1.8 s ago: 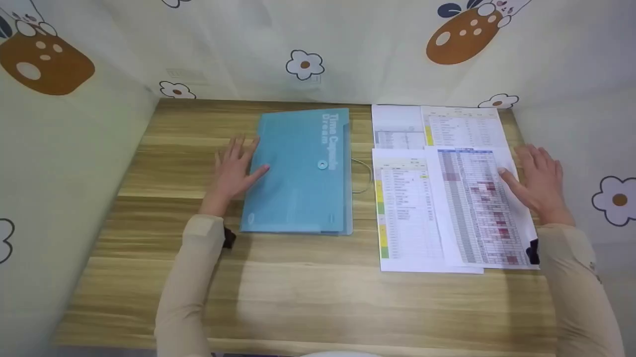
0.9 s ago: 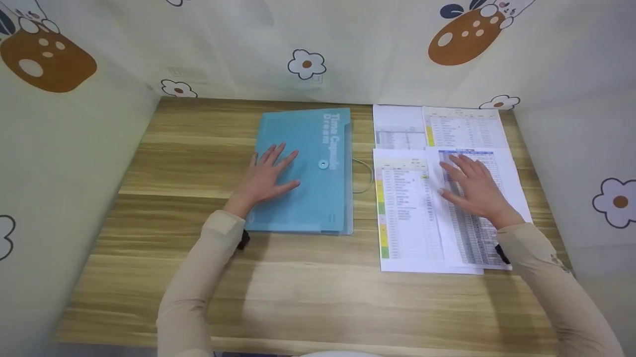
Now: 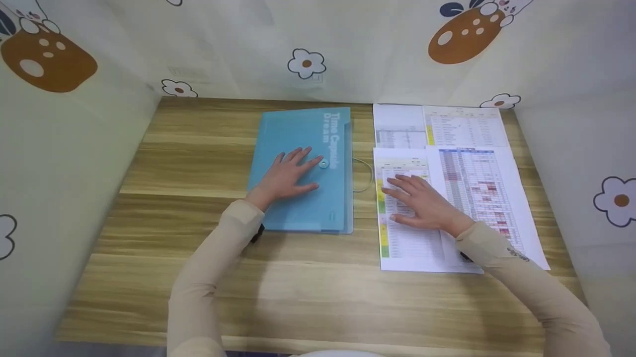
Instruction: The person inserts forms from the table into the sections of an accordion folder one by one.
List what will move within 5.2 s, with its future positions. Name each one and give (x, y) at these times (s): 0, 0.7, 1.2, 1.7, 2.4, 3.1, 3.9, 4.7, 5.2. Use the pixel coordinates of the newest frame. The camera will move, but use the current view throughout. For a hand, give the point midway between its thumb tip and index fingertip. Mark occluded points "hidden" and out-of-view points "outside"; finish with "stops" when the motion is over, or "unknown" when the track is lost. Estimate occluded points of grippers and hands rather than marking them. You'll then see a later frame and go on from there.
left hand: (316, 174) (329, 173) (335, 170) (342, 170) (346, 174) (345, 175) (344, 160) (330, 143) (322, 136)
right hand: (384, 207) (359, 221) (352, 230) (350, 234) stops

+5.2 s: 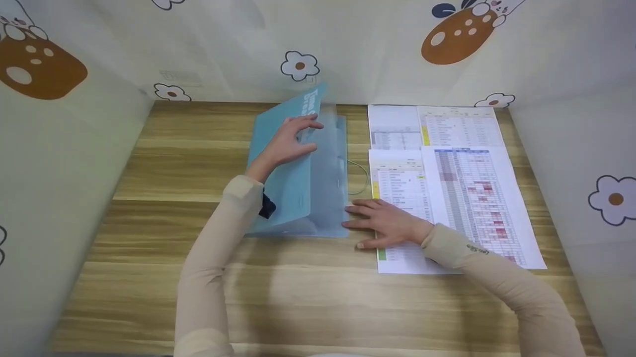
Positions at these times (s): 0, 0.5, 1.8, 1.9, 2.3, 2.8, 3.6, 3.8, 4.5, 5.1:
right hand: (348, 239) (348, 238) (362, 214) (370, 201) (408, 172) (457, 161) (505, 183) (508, 190) (511, 206) (508, 206)

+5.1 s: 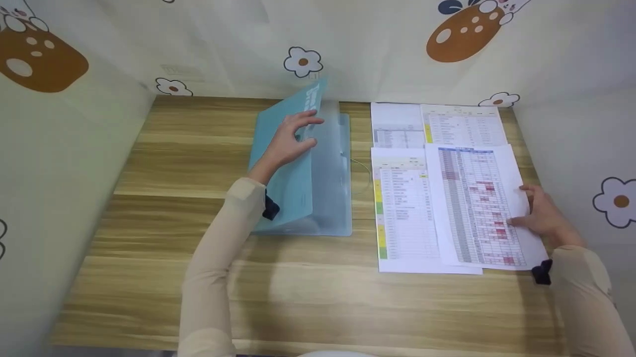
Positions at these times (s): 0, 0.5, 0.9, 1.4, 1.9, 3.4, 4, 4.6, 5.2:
light blue accordion folder: (299, 165) (299, 165) (299, 165) (299, 165) (299, 165) (297, 165) (292, 189) (303, 175) (301, 175)
form with blue header and red cells: (482, 205) (480, 202) (482, 192) (473, 176) (458, 166) (398, 142) (400, 139) (401, 137) (376, 154)
left hand: (315, 133) (316, 133) (316, 133) (316, 133) (316, 133) (317, 133) (309, 156) (323, 142) (324, 142)
right hand: (511, 207) (507, 208) (513, 195) (509, 180) (496, 176) (433, 158) (432, 159) (433, 158) (403, 170)

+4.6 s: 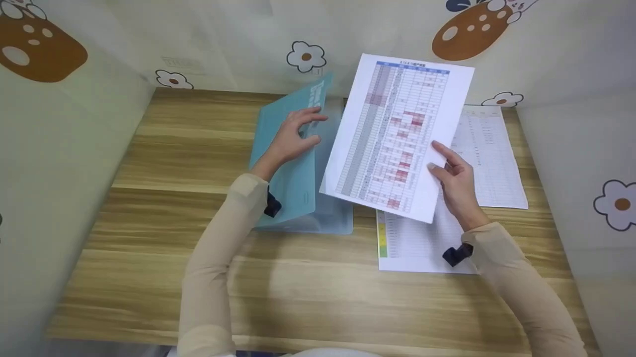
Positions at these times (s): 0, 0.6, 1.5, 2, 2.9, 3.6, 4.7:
form with blue header and red cells: (396, 135) (370, 148) (347, 153) (345, 154) (341, 154) (332, 157) (325, 163)
right hand: (427, 156) (397, 164) (371, 160) (364, 161) (365, 185) (341, 184) (321, 190)

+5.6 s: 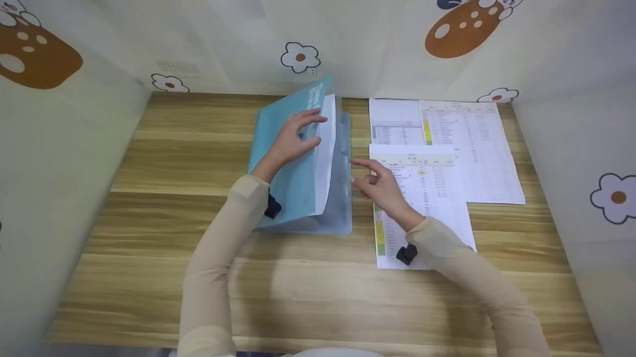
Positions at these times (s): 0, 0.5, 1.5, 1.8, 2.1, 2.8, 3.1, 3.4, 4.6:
form with yellow and green edge: (421, 204) (421, 204) (421, 204) (421, 204) (421, 204) (421, 203) (420, 202) (421, 200) (441, 156)
right hand: (348, 173) (395, 170) (458, 194) (459, 199) (457, 201) (454, 199) (450, 200) (450, 196) (477, 164)

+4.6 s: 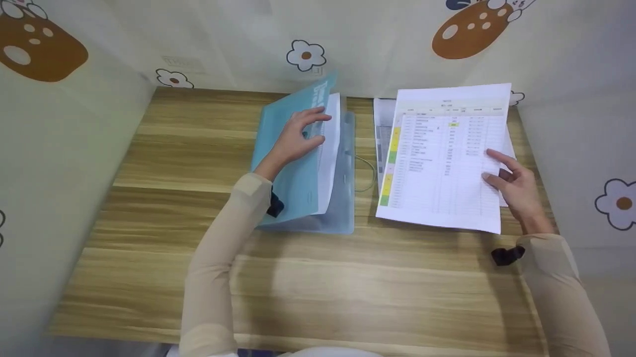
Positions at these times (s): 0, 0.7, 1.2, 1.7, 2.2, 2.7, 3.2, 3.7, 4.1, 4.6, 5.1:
form with yellow and green edge: (446, 158) (440, 146) (425, 145) (409, 151) (397, 156) (381, 159) (366, 159) (360, 159) (357, 160) stops
right hand: (481, 167) (472, 166) (453, 166) (438, 170) (425, 172) (408, 168) (395, 164) (383, 163) (373, 165) (363, 166) (367, 176)

